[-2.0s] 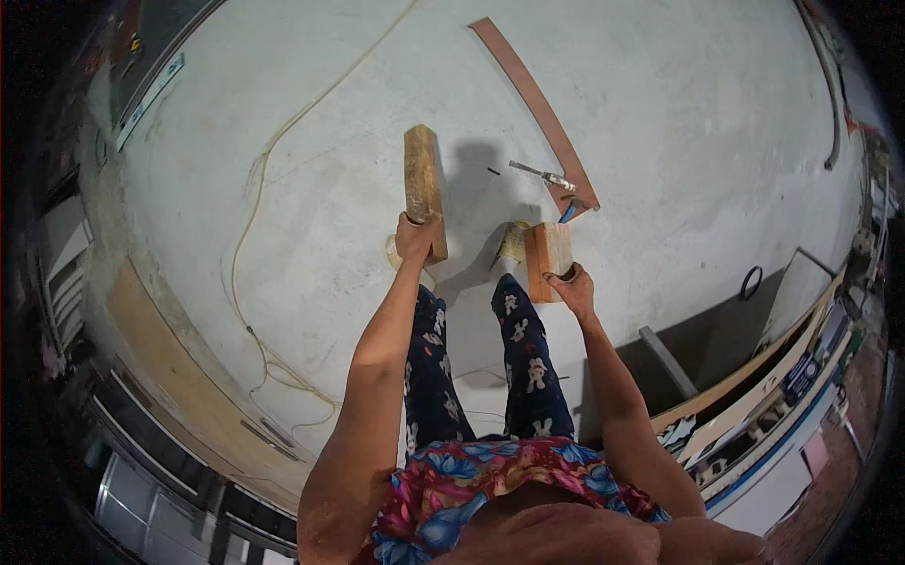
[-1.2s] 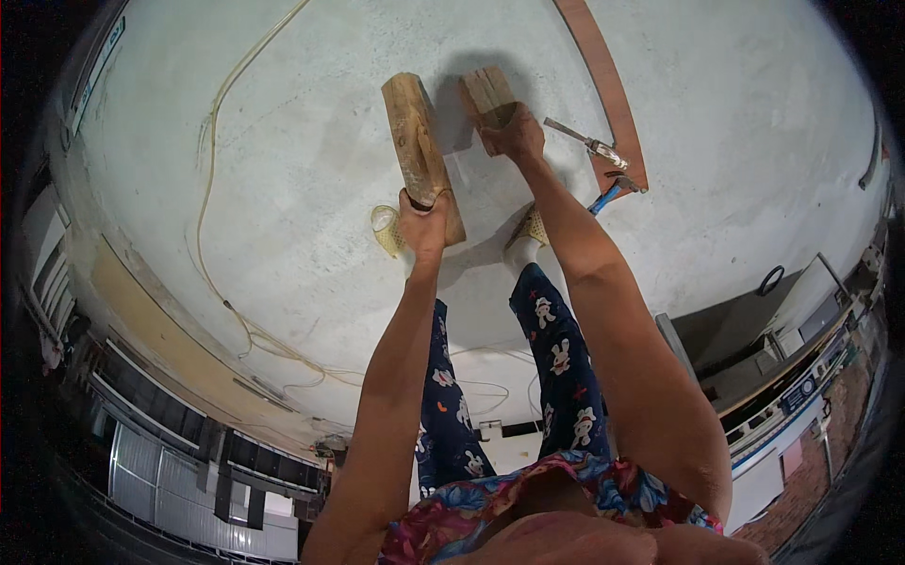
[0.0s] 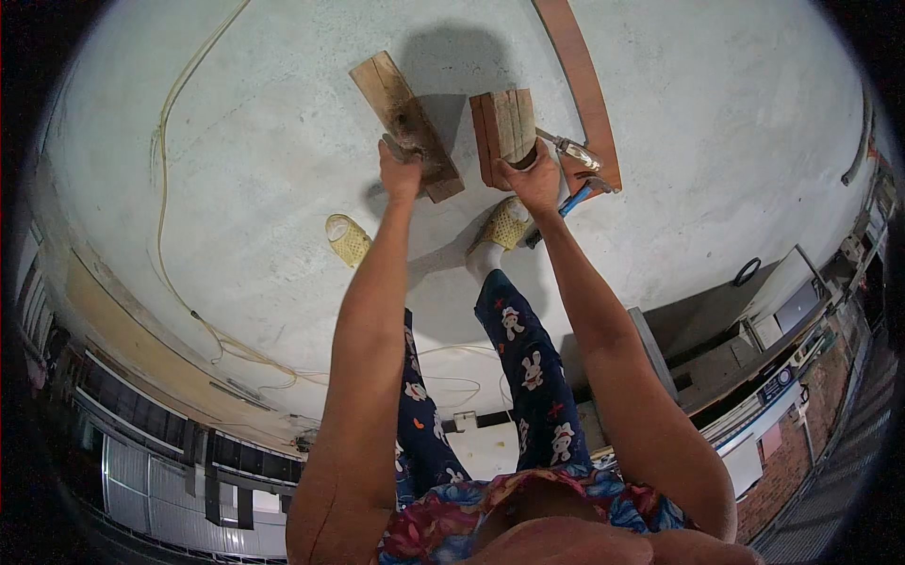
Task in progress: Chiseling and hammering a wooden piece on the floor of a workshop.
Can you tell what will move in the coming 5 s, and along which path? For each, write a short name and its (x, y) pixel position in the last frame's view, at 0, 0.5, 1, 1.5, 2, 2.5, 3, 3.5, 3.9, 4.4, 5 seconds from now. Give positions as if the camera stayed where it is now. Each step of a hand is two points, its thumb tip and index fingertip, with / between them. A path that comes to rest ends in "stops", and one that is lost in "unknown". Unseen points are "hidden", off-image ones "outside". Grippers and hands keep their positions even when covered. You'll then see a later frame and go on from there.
long wooden plank block: (406, 124) (393, 122) (418, 114) (422, 89) (406, 68) (431, 101) stops
short thick wooden block: (503, 134) (478, 143) (498, 140) (464, 106) (439, 107) (452, 115) (452, 115) (452, 115) (452, 115) (452, 115) (428, 119)
left hand: (417, 155)/(381, 139) (403, 142)/(380, 124) (427, 141)/(394, 120) (431, 138)/(410, 109) (427, 148)/(422, 126) (379, 297)/(364, 279) (347, 513)/(341, 499) (385, 562)/(390, 541) outside (496, 154)/(478, 138) (431, 118)/(458, 76)
right hand: (501, 163)/(528, 137) (478, 172)/(500, 154) (492, 167)/(517, 148) (463, 144)/(499, 114) (429, 149)/(473, 111) (478, 270)/(508, 228) (513, 531)/(523, 517) (597, 532)/(599, 528) (604, 531)/(613, 531) (618, 384)/(594, 395) (453, 150)/(453, 149)

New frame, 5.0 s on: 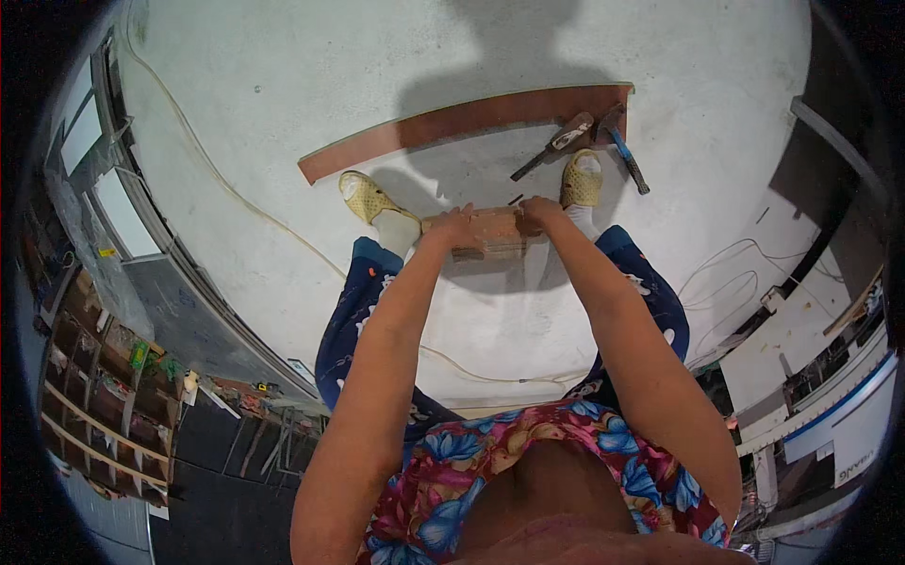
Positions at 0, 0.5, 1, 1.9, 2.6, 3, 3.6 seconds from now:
curved reddish-brown board: (464, 119) (464, 119) (464, 119) (464, 119) (484, 110) (484, 89) (462, 78)
blue-handled claw hammer: (625, 153) (625, 153) (625, 153) (618, 122) (618, 131) (621, 123) (625, 110)
left hand: (481, 253)/(465, 199) (481, 250)/(473, 217) (466, 249)/(460, 226) (491, 194)/(487, 187) (468, 123)/(469, 96) (476, 84)/(475, 71) (458, 73)/(455, 59)
right hand: (523, 221)/(526, 212) (529, 223)/(536, 225) (518, 197)/(512, 191) (648, 201)/(658, 199) (610, 137)/(625, 143) (654, 129)/(667, 136) (662, 141)/(672, 145)

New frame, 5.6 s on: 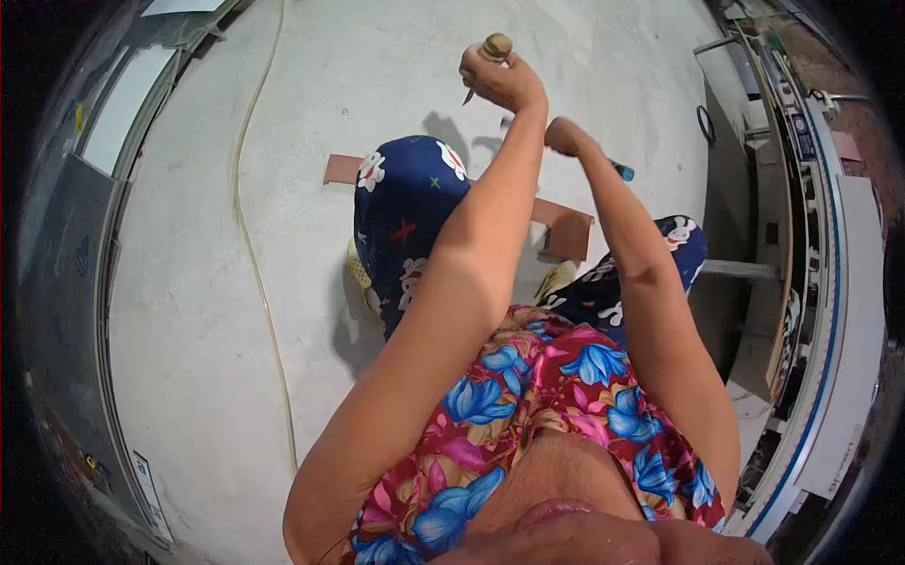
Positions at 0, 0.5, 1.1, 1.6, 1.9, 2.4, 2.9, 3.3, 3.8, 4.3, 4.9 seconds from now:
wooden-handled chisel: (485, 61) (479, 61) (517, 80) (549, 114) (609, 121) (607, 48) (379, 89) (381, 90) (379, 97) (414, 88) (389, 81)
blue-handled claw hammer: (566, 144) (514, 202) (512, 190) (486, 179) (489, 178) (495, 187) (499, 187) (500, 176) (492, 177) (498, 179) (511, 189)
left hand: (512, 57)/(486, 49) (474, 58)/(451, 52) (479, 70)/(456, 60) (491, 82)/(472, 71) (522, 81)/(502, 69) (492, 16)/outside (381, 31)/(358, 30) (384, 40)/(350, 37) (372, 56)/(338, 51) (406, 49)/(386, 48) (396, 45)/(364, 45)
right hand: (544, 127)/(555, 134) (496, 211)/(502, 213) (502, 187)/(506, 186) (475, 164)/(474, 173) (480, 167)/(472, 171) (486, 175)/(484, 182) (495, 174)/(492, 183) (493, 163)/(494, 176) (479, 167)/(483, 176) (492, 166)/(491, 172) (447, 114)/(453, 121)

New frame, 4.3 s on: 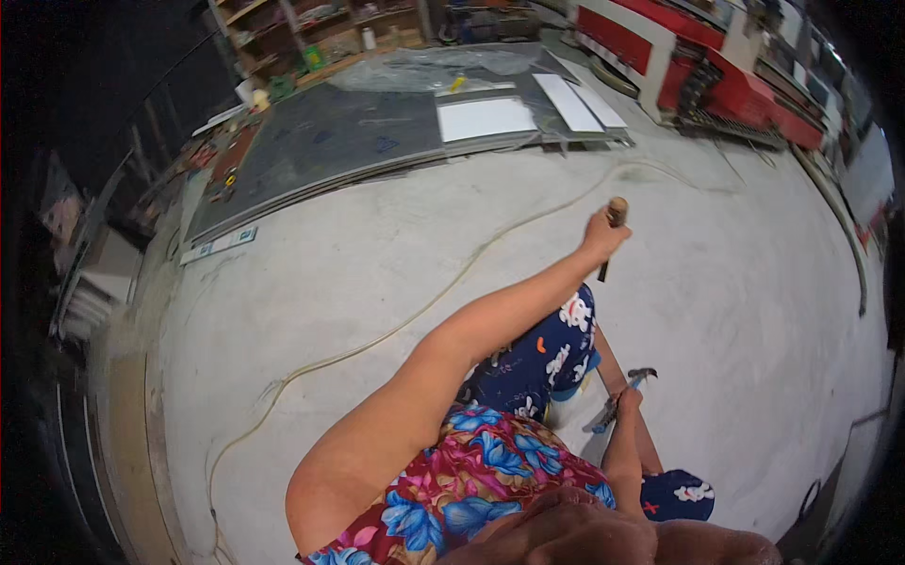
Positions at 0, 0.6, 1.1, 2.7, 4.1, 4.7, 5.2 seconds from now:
wooden-handled chisel: (612, 230) (614, 227) (613, 216) (660, 266) (666, 347) (663, 347) (642, 346)
blue-handled claw hammer: (622, 397) (623, 397) (623, 395) (610, 402) (614, 427) (622, 437) (591, 430)
left hand: (630, 230)/(622, 223) (629, 227)/(616, 216) (624, 218)/(614, 210) (663, 268)/(660, 256) (675, 357)/(673, 349) (665, 353)/(664, 344) (650, 351)/(651, 339)
right hand: (627, 384)/(623, 388) (630, 311)/(630, 321) (605, 223)/(613, 237) (604, 390)/(605, 393) (622, 421)/(623, 423) (623, 422)/(618, 425) (596, 418)/(588, 423)

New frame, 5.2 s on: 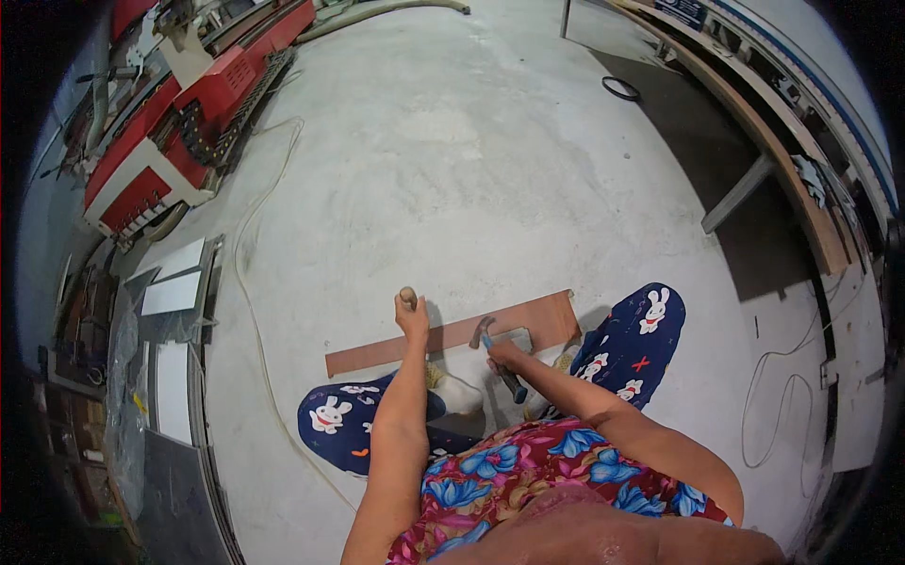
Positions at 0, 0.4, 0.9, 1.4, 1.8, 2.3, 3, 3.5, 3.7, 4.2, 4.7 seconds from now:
wooden-handled chisel: (412, 304) (421, 295) (428, 299) (424, 303) (422, 302) (437, 301) (438, 306) (445, 301) (438, 305) (441, 301) (418, 304)
blue-handled claw hammer: (496, 356) (508, 349) (503, 354) (501, 356) (505, 356) (507, 354) (505, 350) (511, 347) (504, 351) (509, 355) (505, 322)
left hand: (419, 296)/(406, 292) (429, 294)/(416, 289) (438, 299)/(427, 293) (435, 300)/(423, 296) (435, 295)/(423, 291) (447, 300)/(435, 293) (449, 307)/(436, 298) (453, 305)/(441, 295) (450, 307)/(437, 297) (453, 302)/(440, 292) (441, 293)/(428, 283)
right hand: (484, 349)/(488, 359) (495, 357)/(503, 359) (498, 361)/(502, 365) (495, 366)/(496, 368) (504, 367)/(502, 363) (496, 362)/(503, 360) (498, 352)/(501, 359) (498, 350)/(502, 353) (496, 353)/(500, 355) (501, 355)/(506, 362) (505, 312)/(503, 324)

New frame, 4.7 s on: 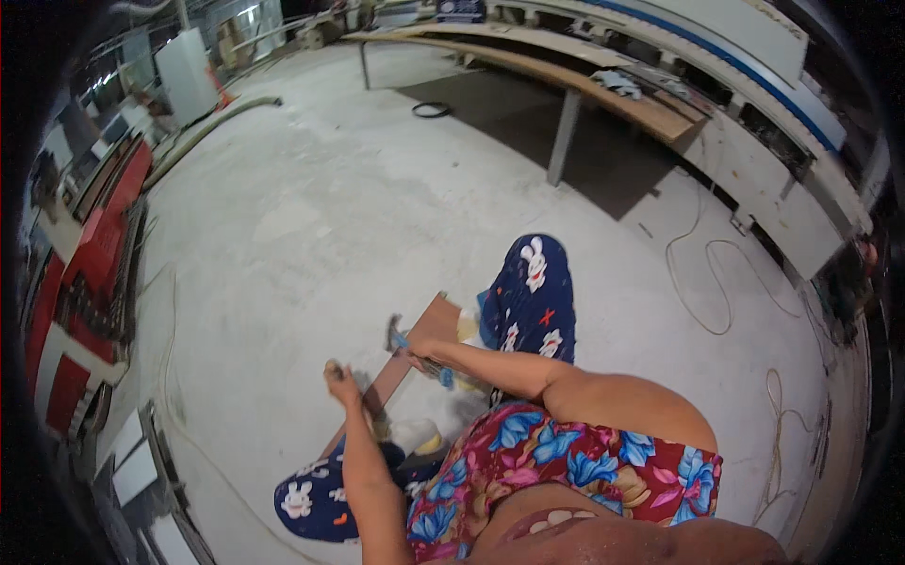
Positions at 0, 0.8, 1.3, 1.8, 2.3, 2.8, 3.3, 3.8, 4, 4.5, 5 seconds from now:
wooden-handled chisel: (338, 377) (330, 380) (340, 375) (339, 376) (336, 360) (361, 368) (356, 366) (356, 370) (359, 367) (363, 362) (355, 364)
blue-handled claw hammer: (417, 353) (793, 166) (796, 153) (777, 130) (561, 128) (400, 321) (404, 349) (374, 364) (359, 358) (361, 360) (364, 373)
left hand: (352, 357)/(336, 354) (346, 363)/(327, 363) (345, 364)/(327, 365) (345, 364)/(331, 365) (345, 350)/(335, 352) (365, 358)/(359, 360) (367, 361)/(353, 364) (368, 363)/(358, 364) (369, 361)/(358, 362) (373, 358)/(358, 362) (368, 364)/(356, 366)
right hand: (412, 345)/(416, 355) (803, 156)/(803, 156) (788, 142)/(795, 148) (783, 128)/(791, 142) (561, 109)/(562, 95) (396, 330)/(395, 331) (406, 360)/(401, 349) (387, 372)/(367, 357) (378, 369)/(352, 352) (374, 369)/(353, 357) (374, 373)/(354, 363)

